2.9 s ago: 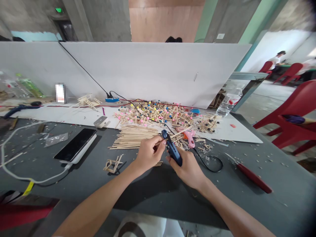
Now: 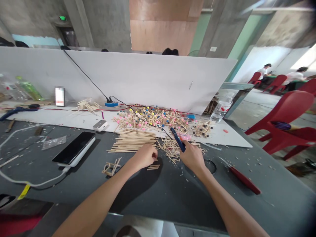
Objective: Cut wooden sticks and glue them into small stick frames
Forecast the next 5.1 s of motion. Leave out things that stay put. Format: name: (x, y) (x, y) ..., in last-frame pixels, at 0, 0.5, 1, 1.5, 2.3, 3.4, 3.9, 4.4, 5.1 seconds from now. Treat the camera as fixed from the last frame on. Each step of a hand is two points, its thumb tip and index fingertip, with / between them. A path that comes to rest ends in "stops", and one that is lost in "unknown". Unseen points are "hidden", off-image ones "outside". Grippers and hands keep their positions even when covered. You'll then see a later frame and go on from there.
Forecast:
blue cutting pliers: (179, 142) (174, 143) (174, 143) (175, 143) (173, 144) (186, 137) (179, 144) (202, 134) (203, 135)
long wooden stick: hidden hidden hidden hidden (164, 144) (156, 141) (163, 161) (145, 147) (136, 152)
left hand: (155, 159)/(157, 161) (157, 162)/(159, 165) (159, 160)/(159, 163) (162, 150)/(162, 153) (165, 150)/(167, 145) (152, 131)/(152, 134) (166, 144)/(165, 150) (150, 135)/(150, 134) (140, 145)/(140, 146)
right hand: (182, 150)/(181, 143) (181, 153)/(179, 145) (181, 153)/(178, 145) (179, 152)/(177, 146) (173, 153)/(172, 149) (184, 146)/(184, 143) (170, 154)/(170, 150) (189, 140)/(190, 138) (191, 137)/(193, 135)

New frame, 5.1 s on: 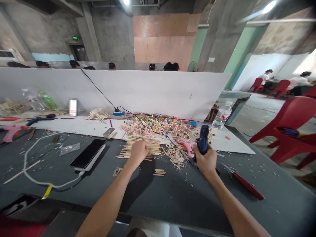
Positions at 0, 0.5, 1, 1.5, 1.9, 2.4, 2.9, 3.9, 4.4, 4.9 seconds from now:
blue cutting pliers: (203, 142) (241, 155) (257, 175) stops
pink glue gun: (189, 147) (189, 147) (189, 147) (189, 147) (189, 147) (191, 143) (177, 144) (175, 146) (174, 147) (170, 146)
translucent glue stick: (220, 155) (220, 155) (220, 155) (220, 155) hidden hidden hidden (219, 159) (217, 162) (209, 169)
left hand: (147, 151)/(146, 152) (148, 165)/(150, 163) (159, 168)/(159, 166) (161, 177)/(161, 174) (164, 177)/(163, 173) (173, 164)/(167, 170) (179, 162)/(178, 167) (179, 160)/(175, 166) (180, 161)/(177, 164) (175, 160)/(170, 164)
right hand: (193, 144)/(195, 142) (232, 161)/(241, 153) (254, 181)/(263, 177) unknown

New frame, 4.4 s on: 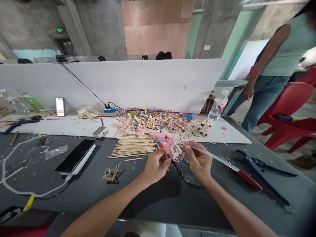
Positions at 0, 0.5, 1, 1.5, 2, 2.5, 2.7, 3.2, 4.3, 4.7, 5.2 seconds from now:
pink glue gun: (166, 143) (163, 142) (163, 142) (167, 143) (185, 138) (190, 142) (188, 143) (187, 144) (188, 144) (188, 145) (184, 148)
translucent glue stick: (212, 156) (204, 164) (203, 161) (201, 161) (218, 157) (222, 147) (221, 145) (220, 142) (218, 147) (222, 157) (218, 165)
short wooden stick: hidden hidden hidden hidden hidden (156, 169) (156, 169) (156, 168) (159, 153) (166, 158) (169, 156)
left hand: (173, 158)/(171, 162) (168, 157)/(163, 161) (168, 158)/(162, 162) (170, 157)/(164, 162) (160, 149)/(153, 159) (155, 171)/(153, 169) (154, 172)/(152, 170) (153, 170)/(152, 169) (160, 158)/(164, 152) (169, 163)/(174, 155) (174, 161)/(174, 151)
right hand: (186, 148)/(185, 143) (181, 152)/(180, 149) (180, 151)/(180, 149) (167, 157)/(166, 150) (182, 143)/(180, 145) (183, 143)/(187, 153) (182, 147)/(188, 155) (182, 149)/(188, 157) (180, 146)/(186, 153) (177, 148)/(180, 152) (172, 152)/(175, 155)

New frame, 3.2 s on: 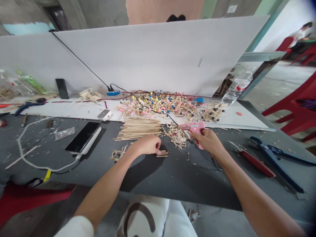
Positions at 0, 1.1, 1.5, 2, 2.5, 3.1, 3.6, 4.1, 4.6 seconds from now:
translucent glue stick: (237, 127) (236, 132) (239, 144) (233, 151) (234, 149) (231, 147) (237, 145) (241, 138) (232, 138)
short wooden stick: (162, 151) (165, 137) (173, 142) (177, 140) (178, 141) (179, 141) (165, 138) (157, 138) hidden
left hand: (159, 153)/(157, 153) (166, 142)/(170, 136) (177, 147)/(181, 139) (183, 145)/(181, 135) (181, 148)/(180, 135) (182, 149)/(180, 136) (168, 145)/(166, 137) (153, 146)/(159, 142) (158, 146)/(160, 148)
right hand: (191, 134)/(196, 142) (189, 130)/(195, 137) (186, 132)/(189, 136) (180, 136)/(183, 140) (181, 136)/(184, 137) (179, 138)/(183, 138) (187, 132)/(192, 137) (185, 134)/(191, 140) (185, 134)/(192, 141)

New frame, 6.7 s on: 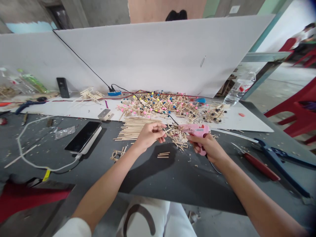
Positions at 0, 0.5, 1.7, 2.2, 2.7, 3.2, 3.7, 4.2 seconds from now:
pink glue gun: (199, 131) (205, 129) (197, 134) (195, 134) (194, 133) (192, 134) (193, 134) (211, 136)
translucent glue stick: (234, 134) (244, 139) (236, 160) (232, 155) (228, 150) (224, 148) (224, 147) (259, 152)
short wooden stick: (167, 130) (168, 129) (178, 135) (180, 135) (180, 135) (181, 137) (181, 138) (172, 129)
short wooden stick: (163, 130) (163, 130) (173, 135) (177, 137) (178, 135) (179, 138) (179, 138) (169, 129)
left hand: (165, 133)/(167, 128) (166, 132)/(167, 128) (180, 138)/(169, 134) (182, 141)/(170, 140) (181, 144)/(179, 132) (182, 147)/(182, 132) (181, 147)/(183, 133) (173, 137)/(171, 123)
right hand: (187, 136)/(193, 142) (191, 132)/(193, 136) (181, 138)/(185, 138) (181, 139)/(186, 140) (182, 140)/(186, 140) (182, 142)/(185, 141) (182, 142)/(185, 141) (195, 136)/(195, 137)

